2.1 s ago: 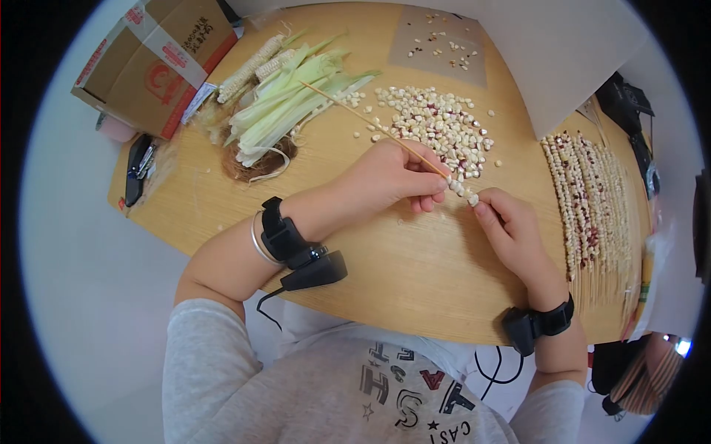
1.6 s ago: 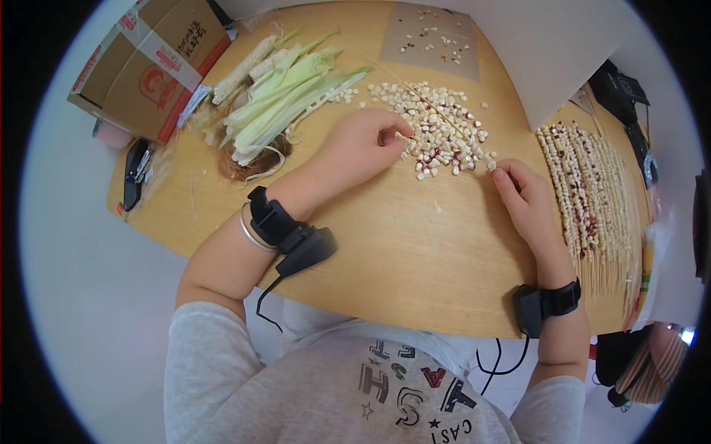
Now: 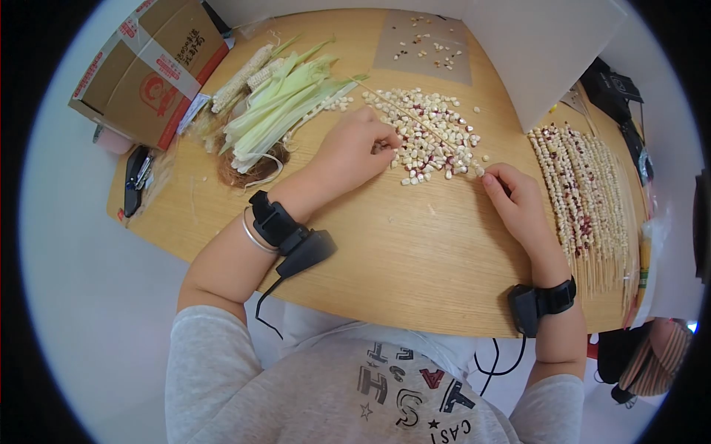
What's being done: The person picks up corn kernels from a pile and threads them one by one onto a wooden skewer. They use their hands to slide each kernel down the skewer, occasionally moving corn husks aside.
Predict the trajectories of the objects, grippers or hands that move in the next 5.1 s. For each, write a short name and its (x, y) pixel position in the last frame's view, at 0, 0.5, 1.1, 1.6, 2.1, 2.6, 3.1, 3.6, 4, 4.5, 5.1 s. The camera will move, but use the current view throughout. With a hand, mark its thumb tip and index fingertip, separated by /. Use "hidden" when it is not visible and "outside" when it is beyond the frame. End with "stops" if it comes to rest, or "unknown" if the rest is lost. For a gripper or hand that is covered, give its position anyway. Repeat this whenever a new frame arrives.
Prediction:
pale corn kernel: hidden hidden hidden hidden hidden hidden hidden hidden (413, 159) (356, 95) (343, 94)
left hand: (390, 151)/(393, 143) (378, 130)/(380, 128) (406, 181)/(407, 173) (392, 146)/(389, 146) (364, 106)/(368, 99) (357, 98)/(357, 94) (401, 168)/(400, 159) (407, 171)/(412, 165) (411, 160)/(407, 157) (347, 96)/(353, 94) (337, 93)/(344, 90)

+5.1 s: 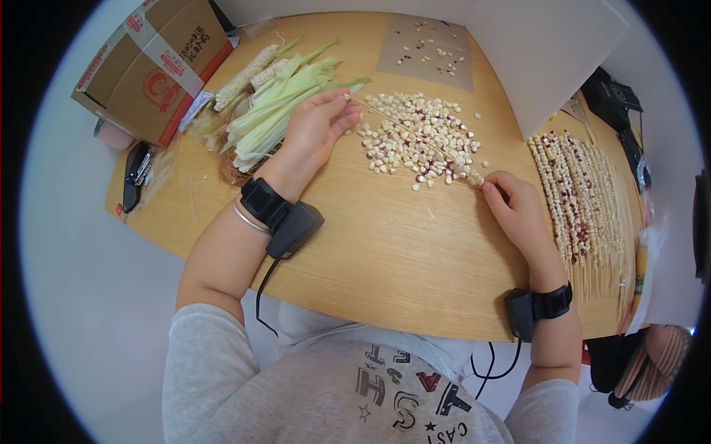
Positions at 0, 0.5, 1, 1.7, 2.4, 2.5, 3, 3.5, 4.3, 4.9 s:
wooden skewer with corn kernels: (424, 142) (425, 142) (426, 143) (427, 140) (428, 139) (428, 138) (425, 137) (421, 131) (414, 129) (393, 143)
pale corn kernel: (347, 97) (346, 95) (351, 98) (351, 91) (354, 87) (355, 87) (379, 107) (389, 109) (393, 114) (437, 173)
left hand: (341, 96)/(348, 93) (339, 95)/(346, 91) (343, 96)/(350, 93) (347, 89)/(352, 92) (349, 89)/(354, 91) (350, 88)/(355, 91) (373, 107)/(373, 110) (382, 113)/(388, 116) (382, 113)/(387, 117) (432, 175)/(432, 173)
right hand: (488, 186)/(488, 186) (488, 187)/(487, 187) (490, 186)/(489, 188) (490, 186)/(489, 186) (492, 187)/(491, 188) (492, 187)/(492, 188) (490, 187)/(491, 188) (489, 184)/(489, 184) (484, 188)/(486, 185) (467, 202)/(467, 200)

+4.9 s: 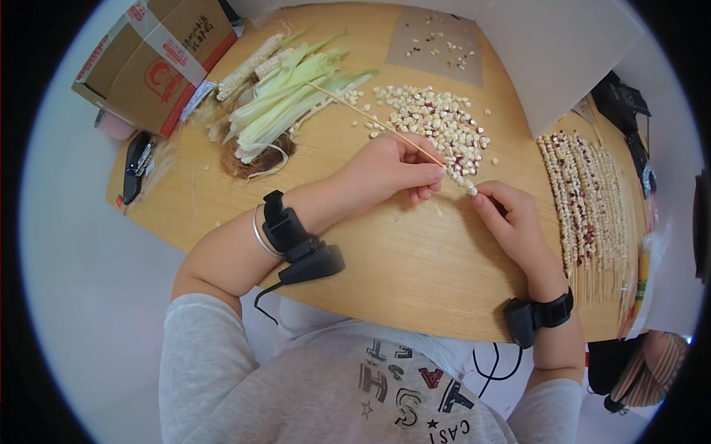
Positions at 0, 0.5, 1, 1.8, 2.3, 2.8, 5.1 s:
wooden skewer with corn kernels: (402, 137) (402, 138) (409, 132) (438, 127) (435, 126) (430, 131) hidden
left hand: (442, 171)/(441, 168) (444, 181)/(448, 172) (438, 167)/(438, 166) (422, 164)/(431, 148) (354, 86)/(359, 87) (347, 82)/(351, 75) (349, 82)/(357, 79)
right hand: (476, 200)/(476, 197) (477, 198)/(477, 196) (481, 195)/(480, 193) (492, 184)/(493, 183) stops

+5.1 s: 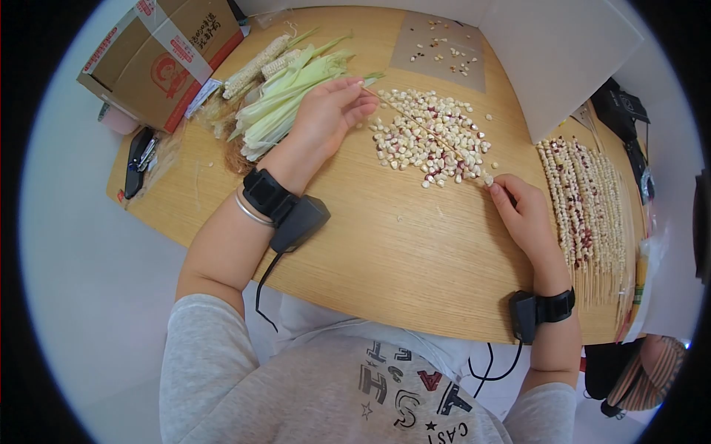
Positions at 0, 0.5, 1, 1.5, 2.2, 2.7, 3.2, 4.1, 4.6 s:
wooden skewer with corn kernels: hidden (435, 134) (435, 134) (434, 134) (416, 133) (436, 128) (436, 132) (436, 139) (435, 138)
pale corn kernel: (363, 83) (363, 80) (366, 82) (392, 99) (441, 162) hidden hidden hidden hidden
left hand: (355, 84)/(362, 81) (354, 80)/(362, 77) (358, 78)/(362, 83) (382, 95)/(389, 97) (436, 167)/(439, 162) (430, 175)/(444, 157) (428, 176)/(428, 170) (358, 91)/(364, 86) (354, 89)/(367, 90)

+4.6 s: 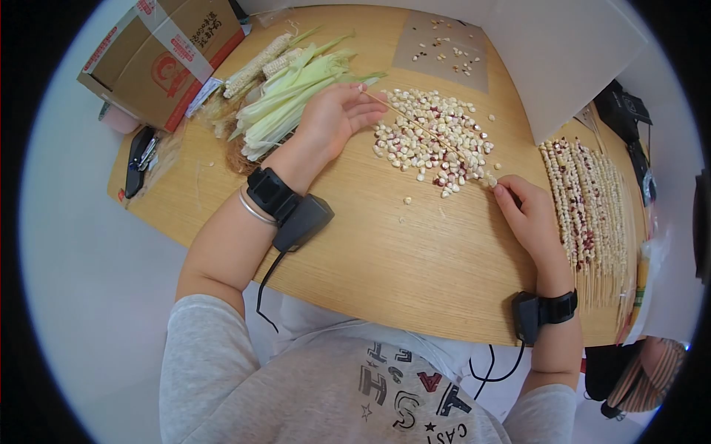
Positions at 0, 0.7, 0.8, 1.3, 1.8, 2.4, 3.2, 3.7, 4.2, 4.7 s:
wooden skewer with corn kernels: (438, 138) (436, 137) (436, 137) (436, 136) (437, 136) (437, 135) (436, 134) (408, 137) (451, 130) (442, 134)
pale corn kernel: (361, 88) (364, 86) (364, 87) (362, 85) (364, 84) (365, 84) (385, 96) (449, 172) hidden hidden
left hand: (356, 89)/(370, 89) (359, 85)/(370, 85) (359, 85)/(370, 85) (359, 85)/(369, 82) (361, 87)/(368, 82) (359, 83)/(365, 88) (380, 94)/(381, 99) (445, 172)/(444, 170) (424, 158)/(425, 149) (434, 188)/(446, 175)

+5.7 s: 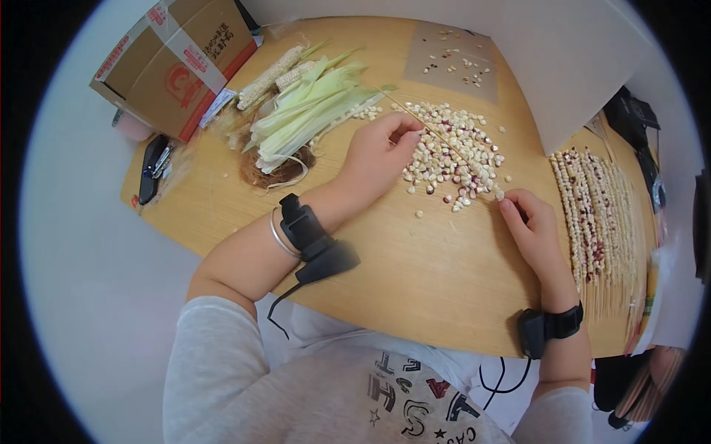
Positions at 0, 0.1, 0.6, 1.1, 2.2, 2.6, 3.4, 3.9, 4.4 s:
wooden skewer with corn kernels: (447, 142) (445, 144) (448, 148) (450, 151) (453, 155) stops
pale corn kernel: (421, 131) (414, 125) (394, 112) (380, 105) (380, 104) (382, 105) (389, 103) (395, 105) (432, 140)
left hand: (415, 137)/(418, 131) (409, 132)/(412, 128) (386, 113)/(397, 113) (373, 105)/(382, 103) (373, 104)/(378, 103) (377, 107)/(380, 104) (381, 103)/(388, 106) (387, 103)/(394, 106) (427, 142)/(430, 146)
right hand: (503, 203)/(504, 203) (501, 204)/(502, 204) (505, 202)/(505, 202) (511, 204)/(511, 203) (516, 205)/(513, 204) (516, 206)/(515, 206) (518, 205)/(516, 207) (519, 206)/(518, 207) (512, 208)/(509, 210)

